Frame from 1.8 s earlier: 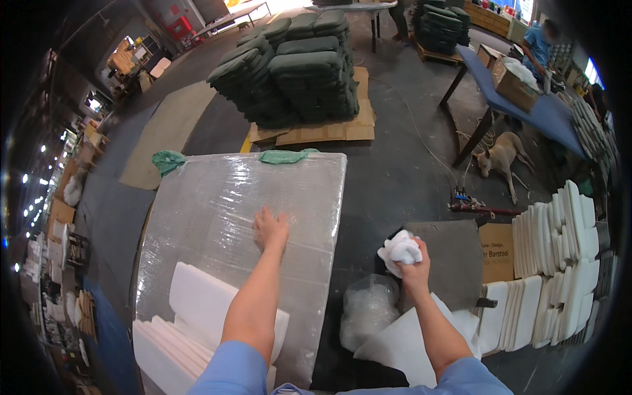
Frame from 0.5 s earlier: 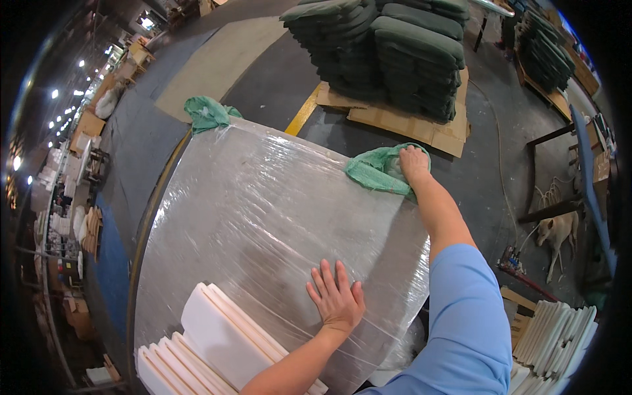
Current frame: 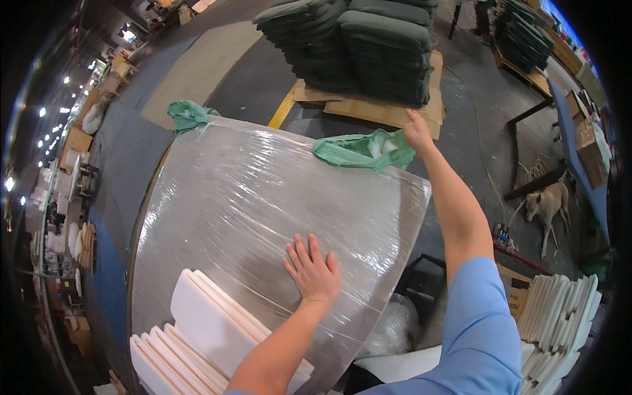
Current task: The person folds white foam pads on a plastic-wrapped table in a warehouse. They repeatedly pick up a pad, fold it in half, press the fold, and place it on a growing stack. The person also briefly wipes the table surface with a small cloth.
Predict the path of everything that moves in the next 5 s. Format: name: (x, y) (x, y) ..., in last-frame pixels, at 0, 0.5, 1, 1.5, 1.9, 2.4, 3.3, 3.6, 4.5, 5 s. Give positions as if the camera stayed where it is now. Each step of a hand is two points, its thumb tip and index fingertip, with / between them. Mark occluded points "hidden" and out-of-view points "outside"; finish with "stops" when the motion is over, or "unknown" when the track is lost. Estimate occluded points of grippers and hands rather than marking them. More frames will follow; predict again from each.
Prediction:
left hand: (330, 256)/(308, 237) (355, 254)/(327, 232) outside outside outside outside outside outside outside outside
right hand: (401, 122)/(400, 116) (426, 329)/(425, 331) outside outside outside outside outside outside outside outside

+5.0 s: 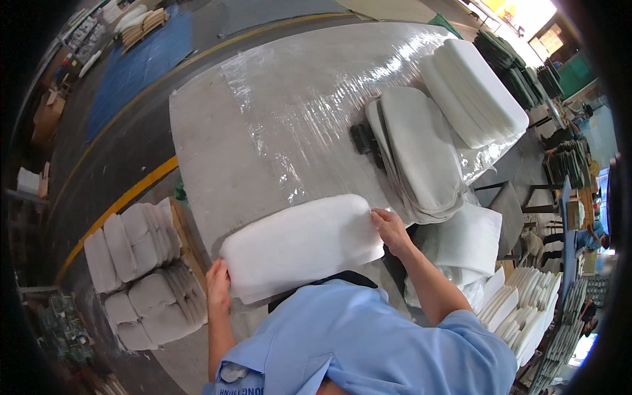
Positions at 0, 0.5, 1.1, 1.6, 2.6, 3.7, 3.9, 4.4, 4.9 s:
white foam pad wrapped in batting: (302, 247) (303, 243) (299, 246) (295, 246) (298, 243) (256, 186) (272, 182) (268, 198) (245, 238)
left hand: (223, 257)/(226, 255) (226, 242)/(249, 241) (229, 233)/(240, 240) (203, 234)/(218, 240) (224, 267)/(248, 270) (174, 152)/(193, 167) (242, 160)/(237, 166) (243, 208)/(164, 162) (202, 217)/(164, 182)
right hand: (371, 213)/(367, 212) (368, 211)/(364, 220) (366, 204)/(365, 211) (377, 192)/(376, 200) (371, 221)/(372, 222) (344, 214)/(341, 198) (320, 226)/(319, 207) (315, 172)/(300, 191) (215, 273)/(234, 243)

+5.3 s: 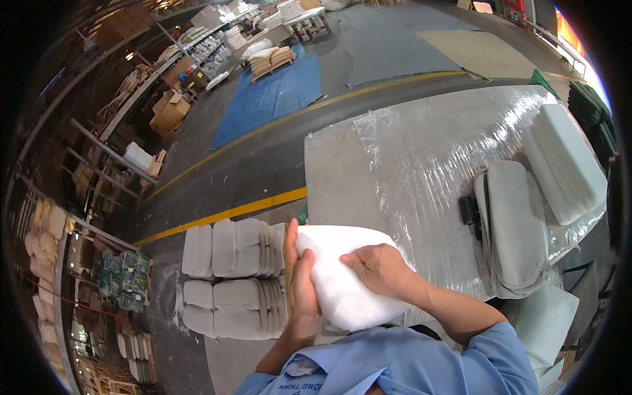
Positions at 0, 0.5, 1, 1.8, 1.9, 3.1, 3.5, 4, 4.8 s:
white foam pad wrapped in batting: (346, 276) (351, 280) (350, 281) (345, 290) (347, 288) (347, 264) (355, 259) stops
left hand: (306, 251)/(295, 223) (287, 245)/(293, 222) (292, 248)/(293, 224) (295, 259)/(295, 236) (293, 258)/(292, 235) (313, 260)/(304, 220) (308, 246)/(308, 216) (305, 249)/(304, 219) (302, 249)/(305, 221)
right hand: (342, 259)/(354, 269) (313, 256)/(329, 259) (300, 242)/(314, 245) (312, 255)/(325, 259) (306, 257)/(319, 258) (328, 249)/(336, 254) (331, 258)/(343, 264) (322, 263)/(335, 262) (327, 266)/(332, 271)

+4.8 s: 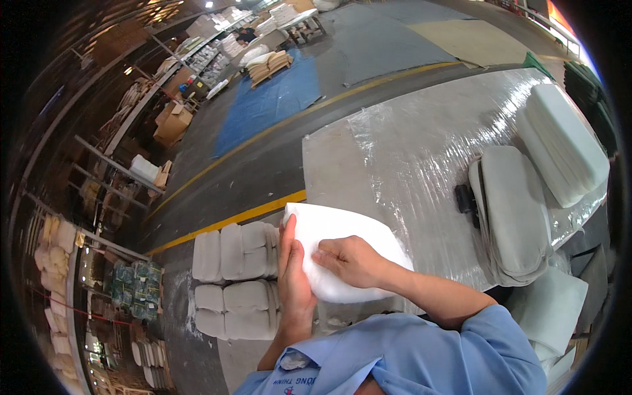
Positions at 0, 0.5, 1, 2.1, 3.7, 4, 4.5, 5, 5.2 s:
white foam pad wrapped in batting: (346, 254) (337, 263) (338, 262) (335, 266) (340, 269) (344, 267) (343, 256) (344, 244) (349, 231)
left hand: (293, 242)/(295, 217) (292, 255)/(288, 230) (271, 257)/(289, 229) (266, 265)/(281, 237) (257, 248)/(285, 226) (260, 241)/(286, 220) (261, 228)/(293, 209) (265, 209)/(297, 193) (274, 185)/(305, 172)
right hand: (317, 257)/(323, 262) (329, 250)/(340, 257) (317, 252)/(327, 254) (312, 239)/(323, 237) (307, 243)/(312, 238) (300, 239)/(293, 224) (324, 233)/(324, 223) (321, 245)/(332, 237) (322, 239)/(336, 236)

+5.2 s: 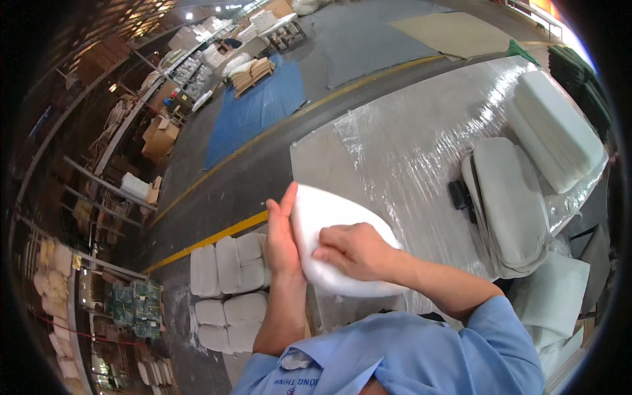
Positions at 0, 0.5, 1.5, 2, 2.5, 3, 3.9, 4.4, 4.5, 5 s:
white foam pad wrapped in batting: (344, 244) (351, 230) (347, 233) (341, 239) (336, 239) (337, 234) (342, 236) (347, 253) stops
left hand: (262, 204)/(293, 186) (306, 230)/(312, 199) (296, 226)/(297, 201) (277, 229)/(283, 208) (271, 233)/(282, 212) (259, 243)/(285, 212) (264, 239)/(288, 209) (289, 213)/(294, 197) (291, 212)/(297, 195) (292, 212)/(300, 196)
right hand: (317, 255)/(331, 250) (329, 248)/(340, 244) (350, 204)/(354, 207) (347, 207)/(352, 208) (323, 223)/(332, 221) (305, 254)/(313, 245) (313, 223)/(322, 219) (302, 196)/(314, 202) (307, 200)/(319, 205) (311, 202)/(321, 205)

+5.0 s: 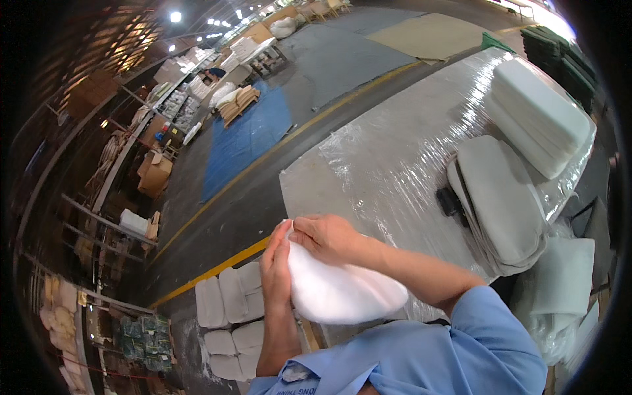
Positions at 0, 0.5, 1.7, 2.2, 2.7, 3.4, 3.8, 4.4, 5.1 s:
white foam pad wrapped in batting: (342, 277) (333, 281) (358, 254) (352, 237) (357, 258) (371, 263) (367, 270) (368, 265) (362, 273)
left hand: (283, 242)/(289, 225) (273, 248)/(279, 231) (362, 267)/(369, 252) (375, 266)/(392, 261) (360, 256)/(379, 253) (359, 257)/(361, 245) (357, 260)/(343, 237) (357, 260)/(349, 240) (347, 263)/(342, 244)
right hand: (299, 230)/(310, 231) (338, 257)/(343, 252) (378, 209)/(374, 220) (380, 228)/(379, 227) (380, 239)/(375, 243) (388, 255)/(389, 255) (366, 261)/(366, 262) (378, 265)/(378, 263) (368, 275)/(372, 278)

